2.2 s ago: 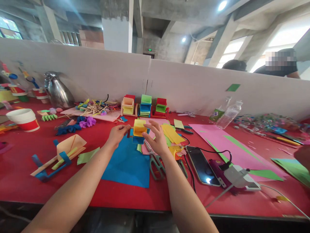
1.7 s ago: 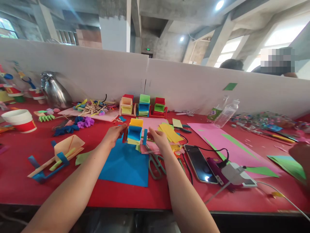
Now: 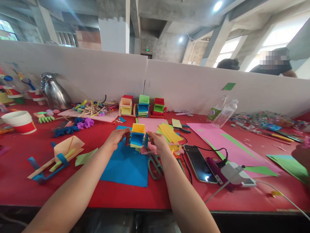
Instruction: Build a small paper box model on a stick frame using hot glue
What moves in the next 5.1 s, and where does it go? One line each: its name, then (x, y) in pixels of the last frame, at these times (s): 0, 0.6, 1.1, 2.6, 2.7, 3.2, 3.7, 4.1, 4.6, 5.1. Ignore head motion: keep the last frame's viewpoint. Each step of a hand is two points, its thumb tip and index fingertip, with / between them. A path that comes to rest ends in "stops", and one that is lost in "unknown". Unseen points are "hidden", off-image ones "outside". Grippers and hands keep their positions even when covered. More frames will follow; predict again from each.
yellow and blue paper box model on stick frame: (138, 136) (137, 136) (138, 135) (139, 133) (140, 133) (160, 119) (163, 109) (165, 116) (163, 110) (143, 110)
left hand: (130, 128)/(127, 134) (130, 128)/(128, 133) (131, 129)/(129, 133) (129, 127)/(128, 135) (128, 126)/(128, 134) (128, 129)/(127, 134) (130, 112)/(133, 109) (144, 118)/(144, 129) (137, 108)/(142, 111) (139, 113)/(144, 114)
right hand: (147, 131)/(149, 137) (148, 131)/(150, 137) (147, 131)/(148, 135) (149, 129)/(150, 134) (150, 129)/(151, 134) (168, 117)/(170, 122) (165, 105)/(164, 106) (169, 109)/(167, 111) (168, 107)/(165, 112) (161, 106)/(158, 111)

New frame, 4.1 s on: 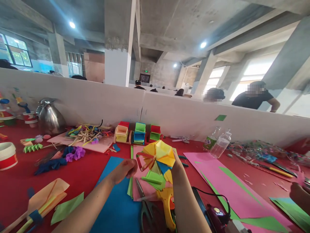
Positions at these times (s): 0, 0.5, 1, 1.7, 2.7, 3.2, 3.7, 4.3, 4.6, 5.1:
yellow and blue paper box model on stick frame: (158, 155) (156, 147) (137, 145) (142, 143) (142, 141) (140, 143) (136, 143) (145, 146) (140, 148) (140, 147)
left hand: (135, 160)/(136, 172) (129, 145)/(135, 146) (132, 147)/(137, 147) (135, 145)/(133, 146) (136, 146)/(128, 140) (141, 152)/(124, 139) (135, 150)/(135, 146) (133, 150)/(131, 141) (131, 144)/(132, 144) (130, 144)/(131, 142)
right hand: (162, 148)/(160, 149) (161, 144)/(159, 148) (154, 145)/(152, 148) (147, 150)/(143, 148) (146, 148)/(142, 145) (142, 150)/(140, 147) (149, 146)/(149, 143) (156, 144)/(156, 145) (152, 146)/(153, 145) (150, 147)/(149, 146)

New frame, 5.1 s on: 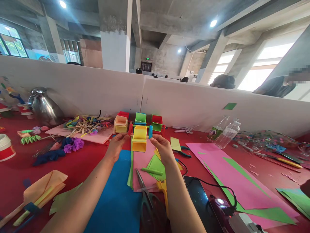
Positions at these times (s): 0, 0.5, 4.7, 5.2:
yellow and blue paper box model on stick frame: (140, 138) (140, 142) (173, 130) (173, 130)
bunch of yellow and green paper pieces: (157, 164) (157, 164) (161, 160) (164, 158)
left hand: (129, 135)/(130, 133) (130, 136)/(131, 137) (156, 151)/(155, 151) unknown
right hand: (151, 138)/(150, 136) (150, 138)/(149, 142) (162, 161)/(169, 153) unknown

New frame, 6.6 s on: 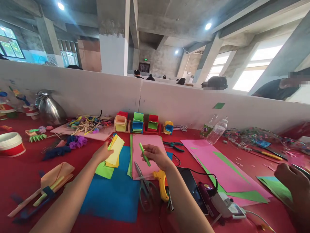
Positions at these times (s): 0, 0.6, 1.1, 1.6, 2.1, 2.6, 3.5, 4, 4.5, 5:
bunch of yellow and green paper pieces: (113, 153) (110, 155) (110, 155) (110, 155) (111, 148) (100, 151) (100, 154) stops
green rolled paper stick: (145, 155) (132, 158) (105, 146) (94, 154) (79, 167) stops
yellow hot glue gun: (161, 181) (161, 181) (161, 181) (161, 181) (161, 181) (161, 181) (166, 180) (167, 168) (148, 179) (159, 172)
stack of pink and green paper sheets: (147, 148) (147, 148) (147, 148) (147, 148) (147, 148) (147, 148) (147, 148) (146, 150) (145, 153) (143, 156)
grey-green handled scissors: (145, 187) (145, 187) (145, 187) (145, 187) (145, 187) (145, 187) (145, 187) (145, 187) (146, 192) (156, 187)
large blue paper sheet: (115, 188) (115, 188) (115, 188) (115, 188) (115, 183) (108, 179) (125, 195) stops
left hand: (115, 150)/(114, 145) (130, 153)/(132, 154) (108, 150)/(105, 154) (99, 159)/(96, 165) (115, 159)/(118, 152) (113, 159)/(115, 154) (136, 164)/(134, 156) unknown
right hand: (144, 152)/(141, 149) (133, 160)/(133, 163) (129, 162)/(129, 165) (131, 167)/(132, 172) (131, 182)/(128, 175) (120, 210)/(117, 191) (169, 190)/(169, 177) (169, 176)/(171, 168) (152, 195)/(151, 177) (160, 189)/(163, 170)

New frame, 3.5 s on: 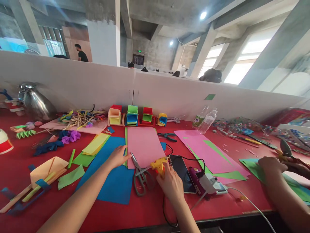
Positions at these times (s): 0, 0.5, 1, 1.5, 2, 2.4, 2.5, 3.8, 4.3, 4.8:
yellow hot glue gun: (159, 166) (161, 155) (143, 165) (153, 158) (160, 145) (157, 145) (157, 144) hidden hidden (158, 153)
stack of pink and green paper sheets: (144, 146) (142, 145) (139, 145) (137, 144) (111, 156) (118, 161) (119, 162) (128, 135) (128, 142) (129, 137)
grey-green handled scissors: (140, 175) (140, 175) (141, 176) (149, 171) hidden hidden hidden (162, 171) stops
right hand: (162, 174)/(163, 163) (162, 161)/(164, 155) (147, 179)/(146, 164) (154, 173)/(157, 156) (159, 151)/(165, 142) (159, 151)/(162, 142) (159, 151)/(161, 142) (146, 141)/(145, 136) (142, 145)/(141, 140) (145, 136)/(144, 133)

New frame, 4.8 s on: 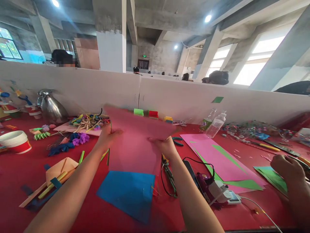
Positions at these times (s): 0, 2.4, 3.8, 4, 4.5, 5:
yellow hot glue gun: (164, 157) (164, 147) (164, 151) stops
stack of pink and green paper sheets: (136, 140) (124, 180) (123, 181) (123, 180) (123, 181) (125, 179)
left hand: (125, 128)/(124, 125) (115, 161)/(113, 156) (102, 203)/(110, 199) (102, 203)/(109, 198) (101, 204)/(109, 199) (106, 209)/(111, 201)
right hand: (151, 140)/(150, 137) (161, 158)/(162, 148) (142, 207)/(142, 210) (141, 207)/(141, 209) (140, 210)/(140, 212) (147, 214)/(141, 212)

